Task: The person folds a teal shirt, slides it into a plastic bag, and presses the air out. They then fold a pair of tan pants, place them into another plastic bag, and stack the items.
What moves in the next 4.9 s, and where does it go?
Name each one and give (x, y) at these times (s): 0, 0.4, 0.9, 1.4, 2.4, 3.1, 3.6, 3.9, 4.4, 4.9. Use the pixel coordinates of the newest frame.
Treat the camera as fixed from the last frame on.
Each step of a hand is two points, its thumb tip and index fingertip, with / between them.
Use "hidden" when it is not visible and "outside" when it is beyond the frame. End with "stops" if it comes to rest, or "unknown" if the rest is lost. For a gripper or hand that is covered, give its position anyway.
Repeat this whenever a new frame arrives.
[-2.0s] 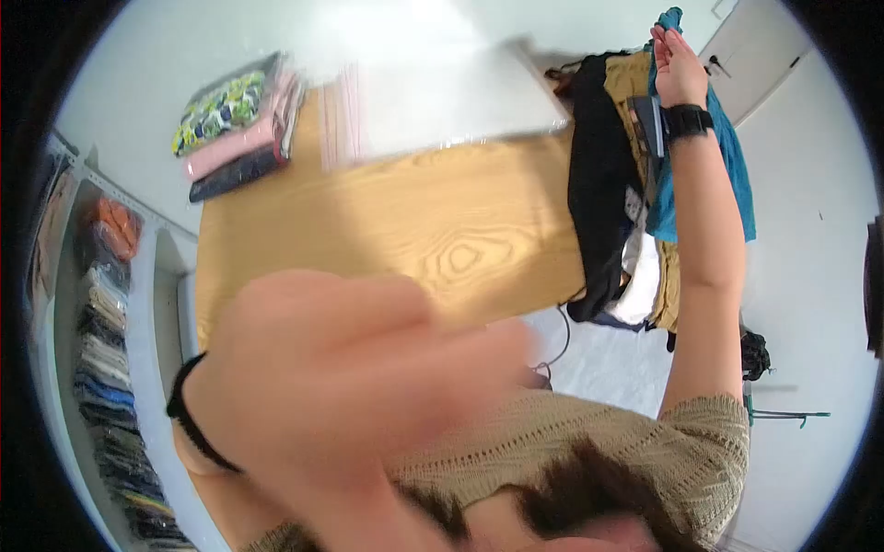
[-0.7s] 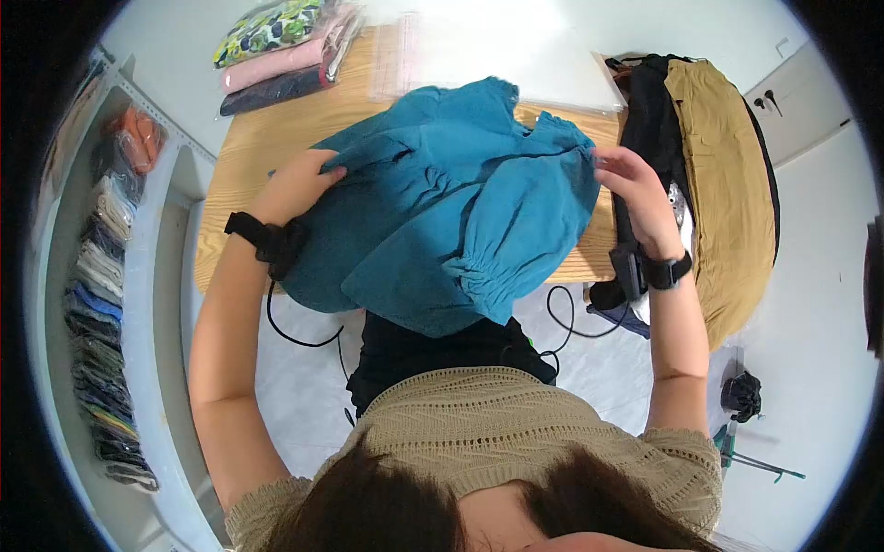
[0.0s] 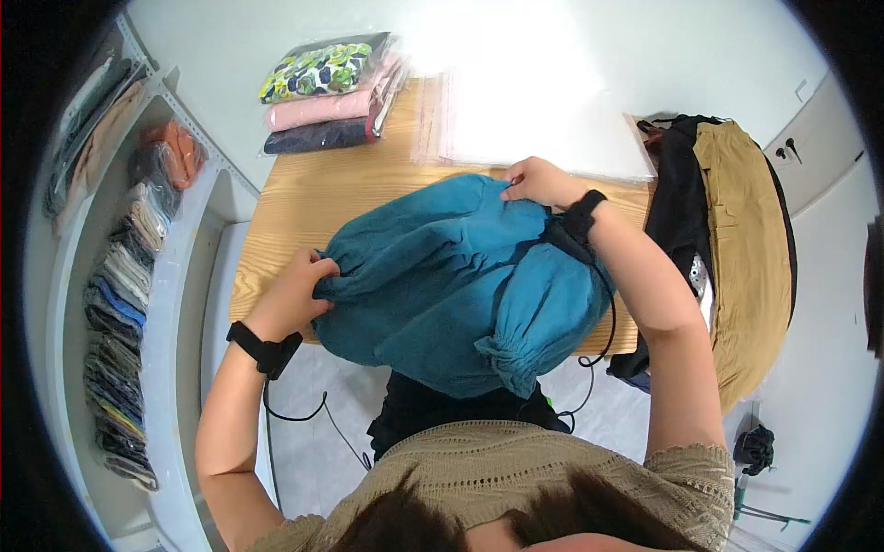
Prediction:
teal long-sleeved shirt: (463, 276) (455, 194) (461, 188) (480, 206) (479, 244) (495, 257) (475, 248) stops
left hand: (324, 308)/(333, 273) (300, 135)/(323, 109) (387, 236)/(404, 192) (377, 230)/(393, 157) (353, 369)/(392, 358) (266, 261)/(284, 253) (382, 119)/(392, 87) (392, 118)/(395, 92) (389, 108)/(372, 99) (383, 105)/(376, 93)
right hand: (503, 198)/(505, 185) (591, 113)/(592, 109) (534, 196)/(532, 177) (628, 263)/(623, 263) (594, 366)/(607, 332) (709, 283)/(702, 273) (529, 143)/(537, 127) (555, 117)/(559, 121) (573, 140)/(572, 145) (571, 140)/(570, 145)

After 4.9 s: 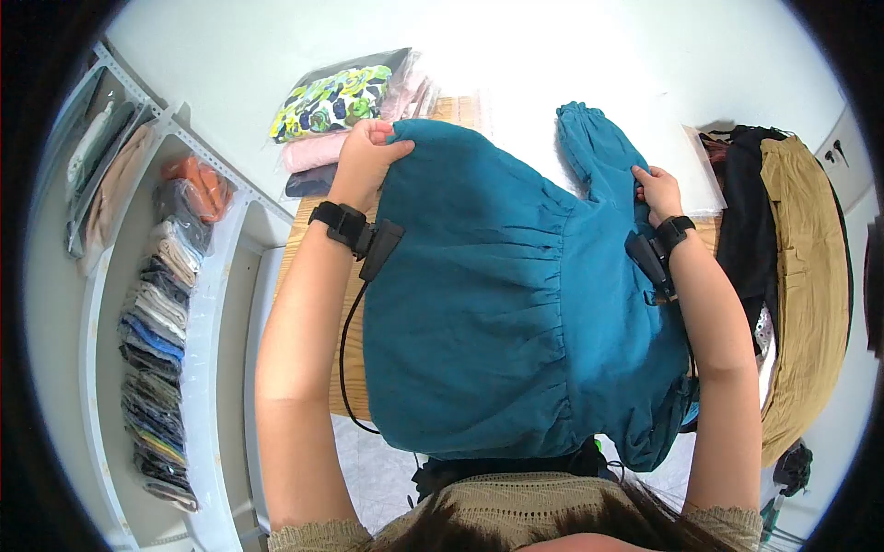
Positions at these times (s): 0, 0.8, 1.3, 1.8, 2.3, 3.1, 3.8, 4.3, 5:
teal long-sleeved shirt: (525, 297) (533, 308) (528, 299) (527, 305) (542, 346) (550, 365) (563, 395) (565, 358) (558, 372)
left hand: (410, 143)/(400, 128) (421, 152)/(417, 153) (423, 143)/(423, 150) (388, 133)/(387, 129) (340, 264)/(349, 250) (467, 319)/(489, 308) (539, 393)/(582, 363) (547, 451)/(575, 437) (525, 425)/(543, 398)
right hand: (631, 167)/(630, 173) (630, 168)/(633, 172) (632, 169)/(637, 174) (635, 168)/(639, 173) (719, 213)/(710, 203) (733, 262)/(715, 238) (645, 407)/(624, 393) (672, 278)/(664, 261) (680, 305)/(670, 295)

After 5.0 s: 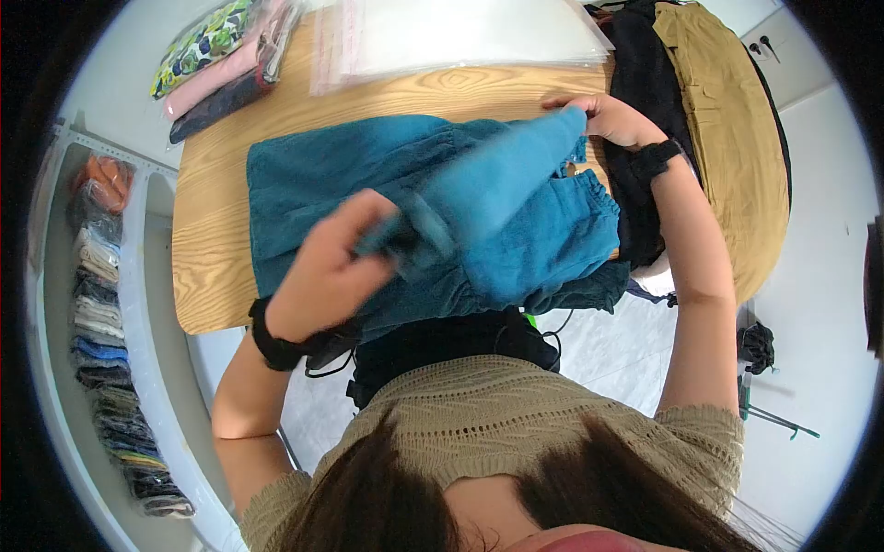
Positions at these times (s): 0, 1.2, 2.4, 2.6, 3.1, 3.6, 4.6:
teal long-sleeved shirt: (435, 214) (437, 223) (402, 172) (393, 177) (385, 160) (396, 140) (384, 137)
left hand: (389, 260)/(400, 224) (347, 178)/(336, 144) (347, 356)/(350, 296) (333, 336)/(344, 299) (309, 297)/(317, 265) (272, 204)/(281, 206) (303, 256)/(291, 255)
right hand: (570, 138)/(556, 130) (547, 142)/(559, 131) (501, 287)/(466, 246) (474, 216)/(439, 182) (472, 199)/(463, 184) (464, 144)/(471, 141) (468, 124)/(471, 126)

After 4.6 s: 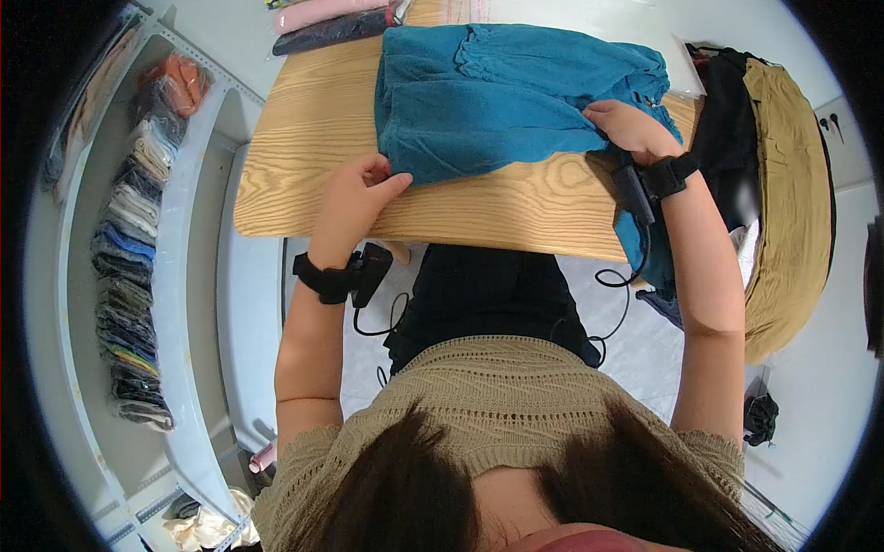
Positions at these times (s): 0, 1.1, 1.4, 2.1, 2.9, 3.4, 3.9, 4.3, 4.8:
teal long-sleeved shirt: (511, 99) (540, 110) (545, 112) (540, 89) (539, 102) (559, 107) (555, 113) (569, 103) (564, 100)
left hand: (406, 179)/(390, 178) (460, 201)/(466, 157) (463, 198)/(466, 156) (447, 201)/(462, 157) (540, 173)/(579, 138) (591, 70)/(585, 69) (581, 43)/(573, 25) (600, 14)/(606, 7) (563, 17)/(589, 6)
right hand: (582, 113)/(581, 118) (705, 247)/(720, 216) (693, 279)/(708, 261) (659, 34)/(665, 7) (678, 143)/(671, 138) (652, 150)/(653, 122) (619, 182)/(616, 139) (636, 177)/(633, 137) (666, 157)/(668, 144)

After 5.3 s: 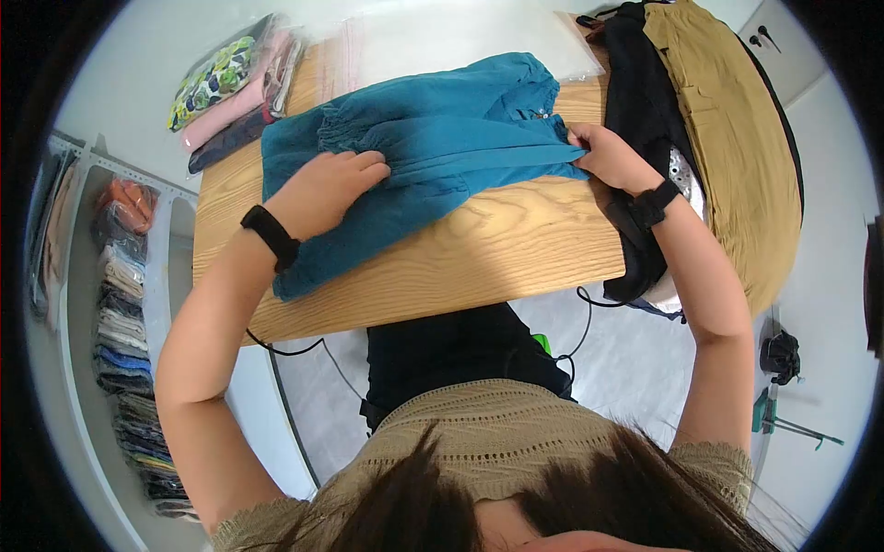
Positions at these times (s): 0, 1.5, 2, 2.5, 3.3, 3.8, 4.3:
teal long-sleeved shirt: (421, 152) (399, 230) (413, 236) (535, 195) (523, 181) (515, 188) (518, 190)
left hand: (352, 182)/(378, 173) (256, 266)/(282, 257) (280, 253)/(294, 218) (557, 100)/(564, 104) (497, 286)/(531, 193) (405, 203)/(455, 165) (397, 182)/(447, 155)
right hand: (574, 162)/(583, 151) (388, 268)/(368, 212) (388, 295)/(370, 238) (582, 189)/(530, 154) (572, 296)/(564, 269) (526, 314)/(504, 304) (564, 296)/(537, 284)

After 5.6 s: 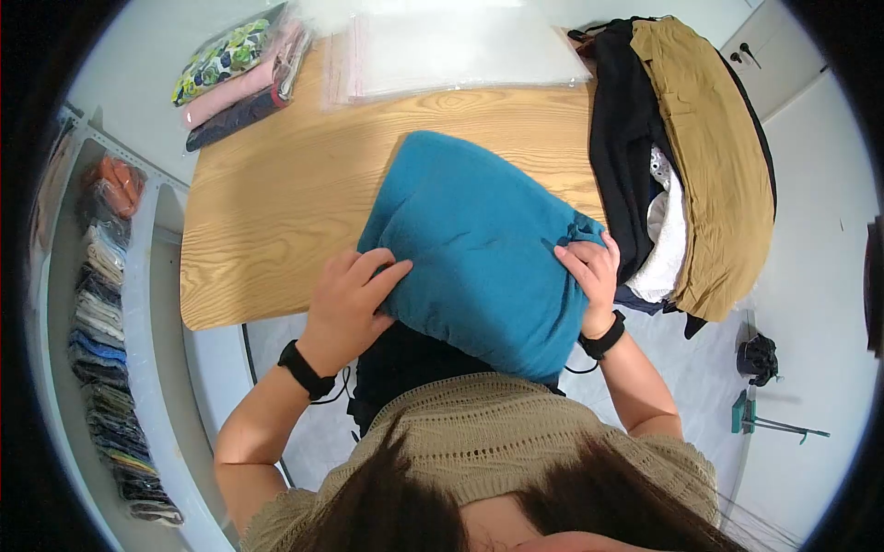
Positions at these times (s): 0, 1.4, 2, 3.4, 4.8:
teal long-sleeved shirt: (479, 251) (495, 204) (502, 205) (502, 205) (568, 261)
clear plastic bag: (456, 55) (456, 55) (470, 42) (419, 73) (416, 159)
left hand: (384, 308)/(406, 263) (341, 97)/(343, 79) (383, 93)/(372, 95) (393, 175)/(381, 183) (526, 275)/(515, 216)
right hand: (567, 272)/(557, 251) (582, 236)/(600, 184) (583, 245)/(622, 186) (582, 242)/(616, 185) (619, 298)/(611, 272)

